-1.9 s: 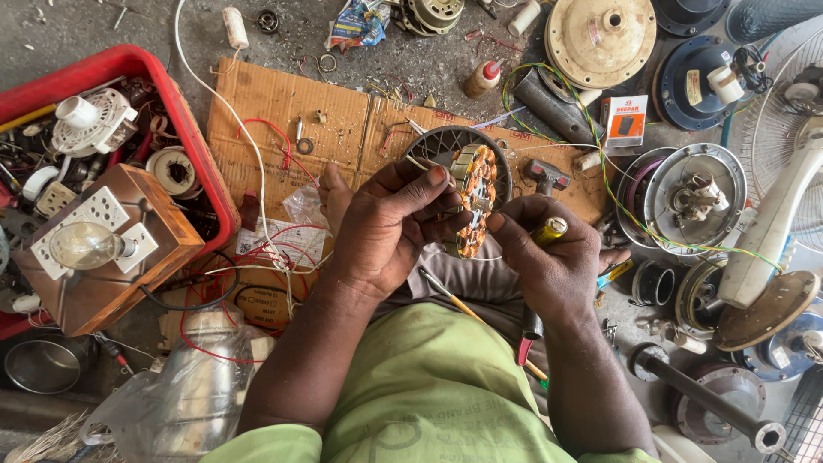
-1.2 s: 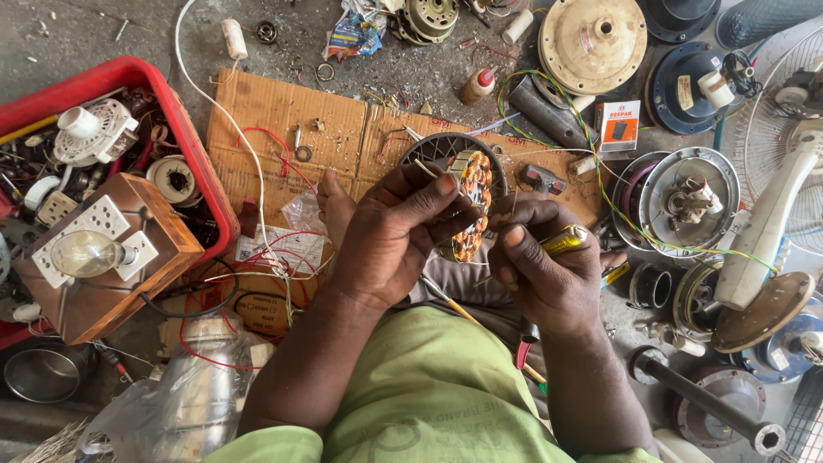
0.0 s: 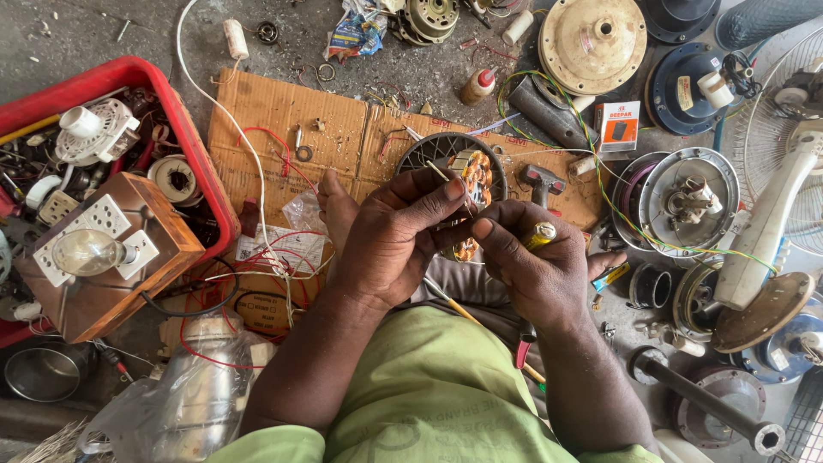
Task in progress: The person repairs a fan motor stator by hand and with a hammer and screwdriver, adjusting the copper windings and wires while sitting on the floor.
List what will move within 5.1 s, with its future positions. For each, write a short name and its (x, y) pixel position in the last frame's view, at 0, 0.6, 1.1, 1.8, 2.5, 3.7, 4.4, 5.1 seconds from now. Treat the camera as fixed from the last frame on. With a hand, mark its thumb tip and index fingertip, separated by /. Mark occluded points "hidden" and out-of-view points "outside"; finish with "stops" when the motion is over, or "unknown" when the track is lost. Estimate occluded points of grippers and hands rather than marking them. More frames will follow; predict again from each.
thin white wire sleeve: (437, 171) (427, 178) (437, 180) (437, 182) (439, 188) (442, 189) (440, 190) (442, 202)
left hand: (448, 186)/(451, 185) (445, 192)/(445, 189) (450, 200)/(449, 199) (448, 202)/(449, 193) (455, 207)/(461, 196) (458, 207)/(463, 194) (457, 209)/(457, 198) (466, 221)/(469, 215)
right hand: (486, 227)/(481, 230) (485, 224)/(480, 227) (484, 233)/(482, 234) (486, 234)/(491, 220) (491, 228)/(492, 219) (493, 231)/(498, 218) (484, 235)/(490, 221) (475, 235)/(487, 220)

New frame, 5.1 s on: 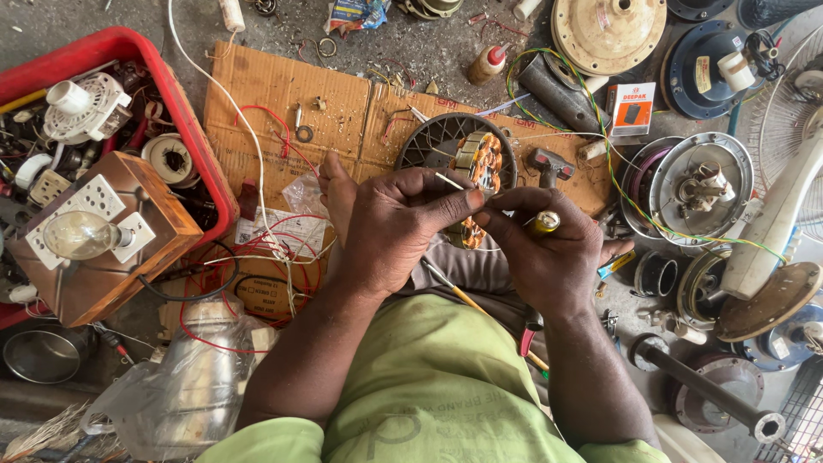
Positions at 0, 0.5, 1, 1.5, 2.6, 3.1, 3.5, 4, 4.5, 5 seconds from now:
copper-wound fan stator: (476, 188) (477, 188) (482, 193) (494, 191) (492, 184) (490, 185) (490, 185) (482, 187) stops
small yellow-handled screwdriver: (543, 224) (545, 227) (566, 218) (585, 208) (559, 200) (566, 212) (565, 212) (559, 209) (545, 198) (532, 195)
thin white wire sleeve: (450, 181) (465, 195) (502, 196) (527, 180) hidden hidden hidden hidden hidden hidden
left hand: (474, 201)/(478, 195) (466, 207)/(467, 188) (490, 192)/(488, 182) (498, 168)/(495, 158) (478, 157)/(477, 141) (472, 161)/(472, 145) (470, 162)/(470, 148) (465, 162)/(464, 150) (452, 164)/(449, 152) (442, 171)/(445, 164)
right hand: (483, 216)/(496, 200) (485, 215)/(492, 199) (511, 210)/(513, 193) (542, 199)/(538, 183) (519, 190)/(515, 189) (526, 197)/(522, 192) (524, 201)/(524, 197) (518, 201)/(520, 196) (504, 189)/(507, 184) (492, 187)/(495, 181)

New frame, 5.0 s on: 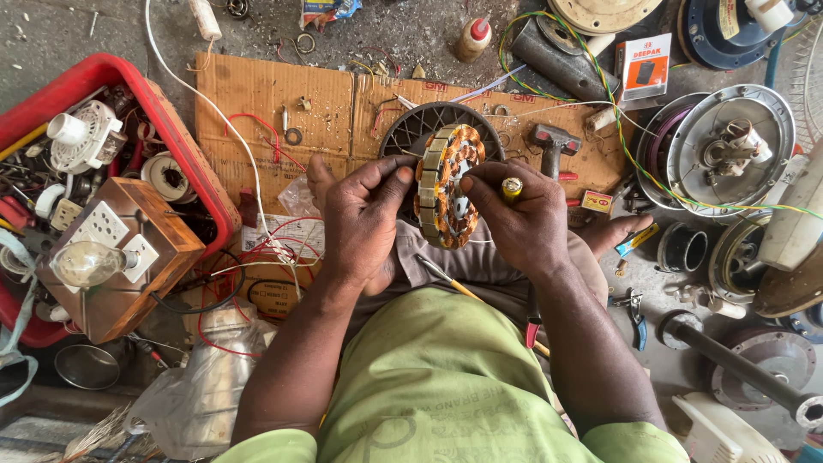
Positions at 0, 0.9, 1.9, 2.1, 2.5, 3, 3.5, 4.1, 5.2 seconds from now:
copper-wound fan stator: (450, 185) (448, 184) (447, 187) (447, 186) (447, 187) (447, 187) (448, 188) (449, 186) (527, 103)
small yellow-handled screwdriver: (511, 189) (521, 180) (503, 181) (506, 180) (497, 170) (505, 168) (502, 165) (526, 190) (567, 120)
thin white wire sleeve: hidden hidden hidden hidden hidden hidden hidden (478, 181) (522, 116)
left hand: (410, 174)/(414, 165) (408, 176)/(418, 160) (417, 181)/(426, 160) (419, 180)/(427, 159) (420, 179)/(429, 161) (416, 173)/(426, 161) (417, 177)/(428, 164) (399, 173)/(405, 162) (508, 114)/(506, 86)
right hand: (466, 185)/(470, 177) (477, 181)/(476, 177) (463, 181)/(462, 178) (464, 179)/(462, 176) (459, 182)/(461, 180) (467, 181)/(462, 180) (468, 177)/(463, 184) (502, 183)/(495, 181) (538, 121)/(531, 115)

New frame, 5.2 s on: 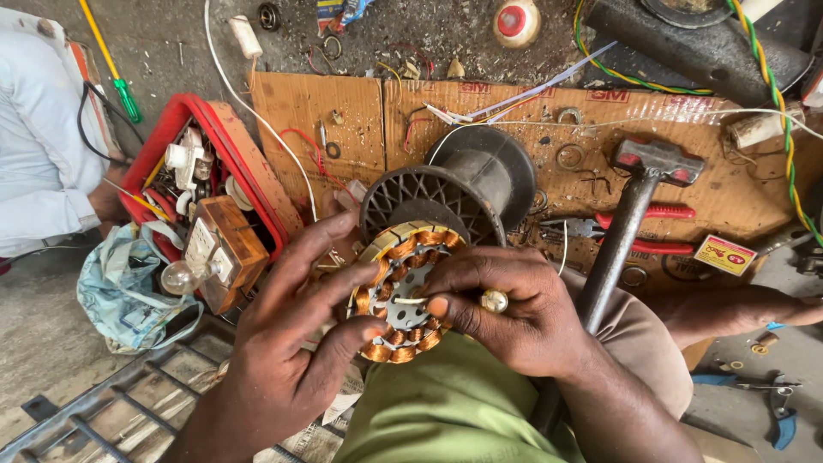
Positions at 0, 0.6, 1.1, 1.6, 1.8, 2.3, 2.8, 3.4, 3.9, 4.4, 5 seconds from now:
copper-wound fan stator: (409, 292) (390, 303) (380, 318) (377, 317) (377, 318) (376, 321) (370, 329) (365, 334) (344, 342) (320, 372) (365, 339)
small yellow-handled screwdriver: (494, 302) (607, 300) (481, 367) (441, 399) (450, 384) (452, 371) (382, 365) (433, 398) (430, 389) (508, 432) (463, 372)
thin white wire sleeve: (410, 301) (396, 290) (391, 295) (387, 293) (387, 293) (382, 287) (378, 294) (374, 298) (340, 311) hidden hidden
left hand: (366, 319)/(366, 279) (352, 302)/(357, 290) (349, 298)/(351, 289) (348, 296)/(349, 289) (345, 294)/(345, 288) (340, 290)/(341, 286) (338, 294)/(340, 292) (336, 300)/(336, 297) (302, 322)/(304, 309) (311, 380)/(311, 366) (321, 361)/(322, 344)
right hand: (435, 308)/(431, 295) (582, 318)/(587, 267) (496, 400)/(524, 369) (425, 419)/(441, 414) (429, 391)/(457, 382) (436, 390)/(456, 378) (399, 411)/(420, 424) (406, 398)/(436, 397) (405, 391)/(430, 393) (451, 420)/(455, 387) (396, 363)/(398, 346)

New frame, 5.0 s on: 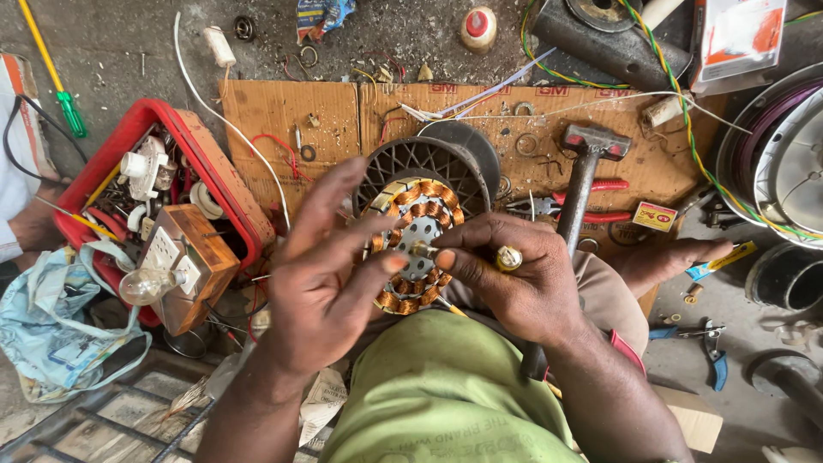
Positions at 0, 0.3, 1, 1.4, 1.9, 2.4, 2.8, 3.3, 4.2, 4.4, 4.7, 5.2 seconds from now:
copper-wound fan stator: (414, 246) (407, 247) (403, 250) (403, 250) (406, 247) (409, 244) (411, 243) (419, 242) (429, 226) (436, 222) (474, 215) (410, 225)
small yellow-handled screwdriver: (508, 258) (509, 255) (489, 256) (467, 256) (440, 255) (436, 256) (422, 243) (460, 248) (380, 316) (408, 333) (466, 336) (443, 325)
small white insulation paper piece: hidden hidden hidden (329, 231) (327, 207) (333, 202) (335, 201) (313, 211) (290, 223) (306, 229) (324, 254) hidden
left hand: (384, 255)/(387, 235) (337, 249)/(347, 229) (340, 243)/(346, 233) (322, 244)/(332, 240) (341, 249)/(333, 220) (349, 249)/(335, 208) (348, 244)/(341, 208) (328, 243)/(320, 222) (309, 254)/(301, 225) (334, 274)/(314, 238) (338, 276)/(333, 266) (336, 296)/(320, 287)
right hand: (445, 263)/(445, 248) (450, 259)/(452, 247) (440, 259)/(439, 246) (423, 258)/(420, 244) (398, 264)/(402, 251) (405, 263)/(391, 243) (385, 263)/(389, 246) (417, 253)/(418, 237) (333, 312)/(368, 296) (355, 317)/(386, 300) (405, 307)/(436, 292) (402, 305)/(410, 299)

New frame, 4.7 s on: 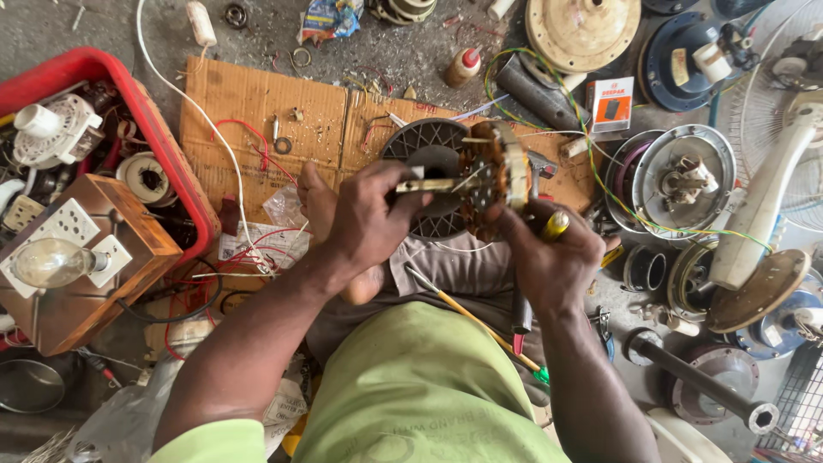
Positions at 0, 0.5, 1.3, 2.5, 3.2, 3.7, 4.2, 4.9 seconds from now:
copper-wound fan stator: (495, 180) (443, 185) (435, 188) (428, 184) (428, 184) (428, 184) (433, 192) (432, 196)
small yellow-handled screwdriver: (554, 228) (506, 245) (538, 235) (524, 253) (556, 205) (511, 199) (549, 204) (531, 214)
small white insulation paper piece: (417, 172) hidden hidden (483, 242) (513, 196) hidden hidden (498, 202)
left hand: (429, 193)/(421, 186) (447, 197)/(439, 184) (443, 210)/(438, 190) (443, 225)/(440, 217) (480, 200)/(480, 193) (487, 194)/(483, 192) (483, 177)/(473, 176) (489, 146)/(476, 151)
right hand: (499, 212)/(517, 204) (478, 224)/(470, 230) (504, 224)/(503, 216) (494, 251)/(495, 243) (519, 201)/(519, 182) (475, 199)/(480, 180) (496, 197)/(505, 191) (485, 193)/(486, 176)

